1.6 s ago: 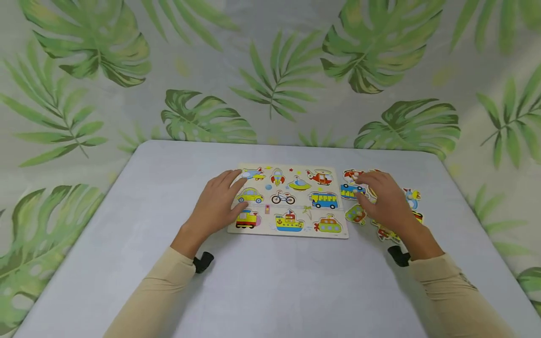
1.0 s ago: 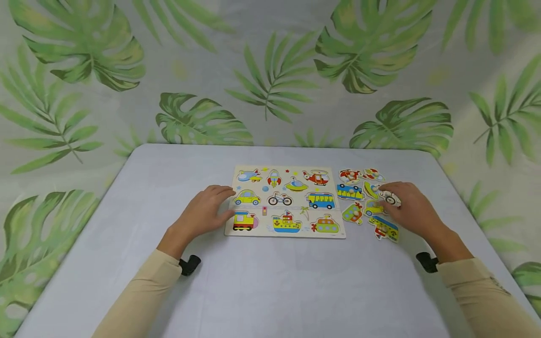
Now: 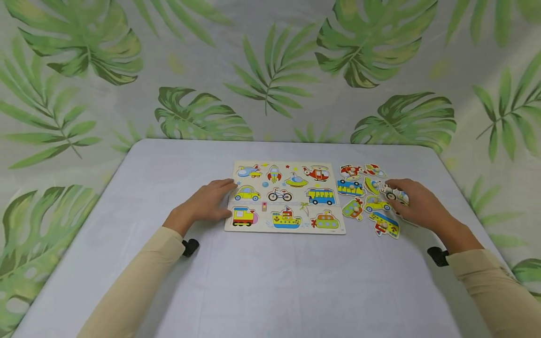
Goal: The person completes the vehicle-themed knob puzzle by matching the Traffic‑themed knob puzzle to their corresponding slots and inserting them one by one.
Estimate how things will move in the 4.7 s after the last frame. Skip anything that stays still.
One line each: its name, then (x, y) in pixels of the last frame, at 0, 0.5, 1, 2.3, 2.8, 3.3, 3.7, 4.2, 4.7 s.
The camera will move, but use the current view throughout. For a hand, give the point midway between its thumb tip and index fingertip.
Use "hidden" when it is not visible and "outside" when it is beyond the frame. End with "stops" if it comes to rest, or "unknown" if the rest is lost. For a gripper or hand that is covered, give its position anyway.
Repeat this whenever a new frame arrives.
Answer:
yellow car puzzle piece: (377, 205) (377, 205) (374, 205) (374, 190) (339, 176) (295, 180) (268, 188) (247, 195) (245, 194)
right hand: (388, 192) (383, 197) (375, 201) (375, 188) (340, 171) (298, 174) (271, 183) (254, 188) (251, 190)

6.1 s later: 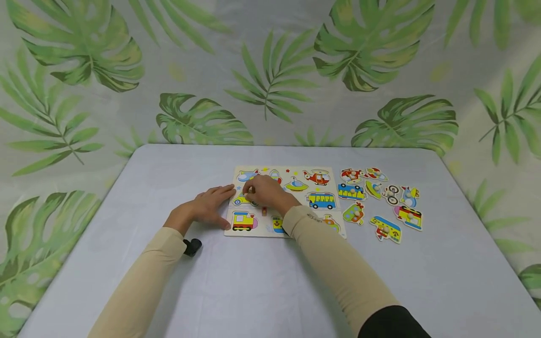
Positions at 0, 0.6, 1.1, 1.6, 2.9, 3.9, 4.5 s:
yellow flying saucer puzzle piece: (374, 190) (374, 190) (374, 190) hidden (372, 190) (374, 181) (345, 174)
right hand: (249, 196) (248, 194) (258, 189) (310, 173) (377, 188) (378, 182) (350, 173)

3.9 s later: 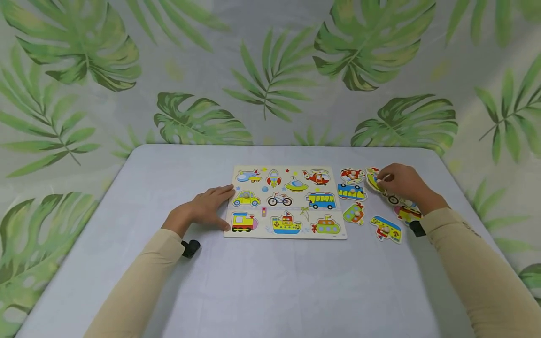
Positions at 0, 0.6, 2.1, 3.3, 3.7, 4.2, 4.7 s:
yellow flying saucer puzzle piece: (374, 181) (345, 174) (295, 187) stops
right hand: (378, 182) (350, 173) (298, 183) (299, 183) (303, 175) (361, 185) (384, 215)

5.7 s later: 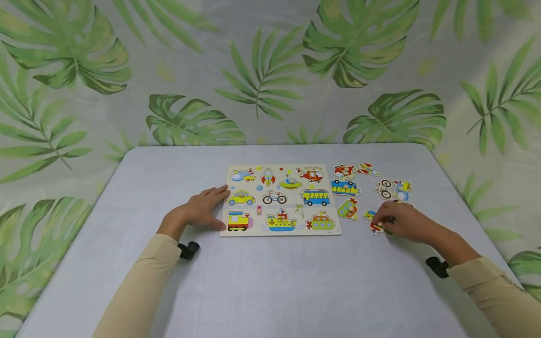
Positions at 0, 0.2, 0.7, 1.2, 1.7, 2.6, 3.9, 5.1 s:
yellow and blue ship puzzle piece: (377, 222) (377, 226) (374, 230) (374, 230) (365, 205) (293, 220) (280, 221) (280, 221)
right hand: (379, 225) (376, 224) (375, 226) (375, 227) (367, 204) (296, 217) (282, 220) (282, 220)

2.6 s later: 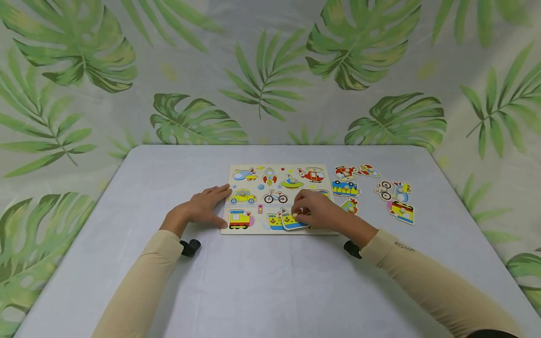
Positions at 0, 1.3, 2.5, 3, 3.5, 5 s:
yellow and blue ship puzzle piece: (294, 220) (281, 221) stops
right hand: (297, 217) (283, 219) (283, 219) (304, 206) (344, 183) (401, 190)

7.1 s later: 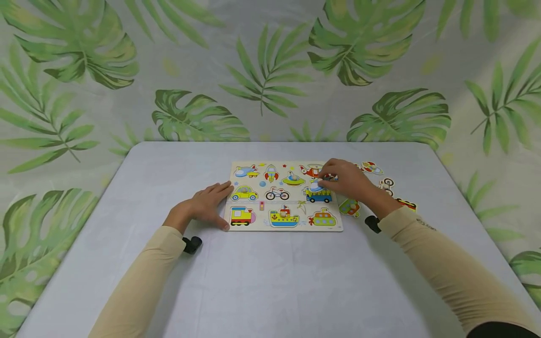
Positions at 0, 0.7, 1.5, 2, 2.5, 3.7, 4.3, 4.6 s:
blue and yellow airplane puzzle piece: (315, 186) (303, 190) (302, 174) (278, 170) (249, 168) (244, 172) stops
right hand: (322, 182) (306, 187) (307, 172) (283, 166) (256, 166) (249, 170) (249, 168) (257, 163)

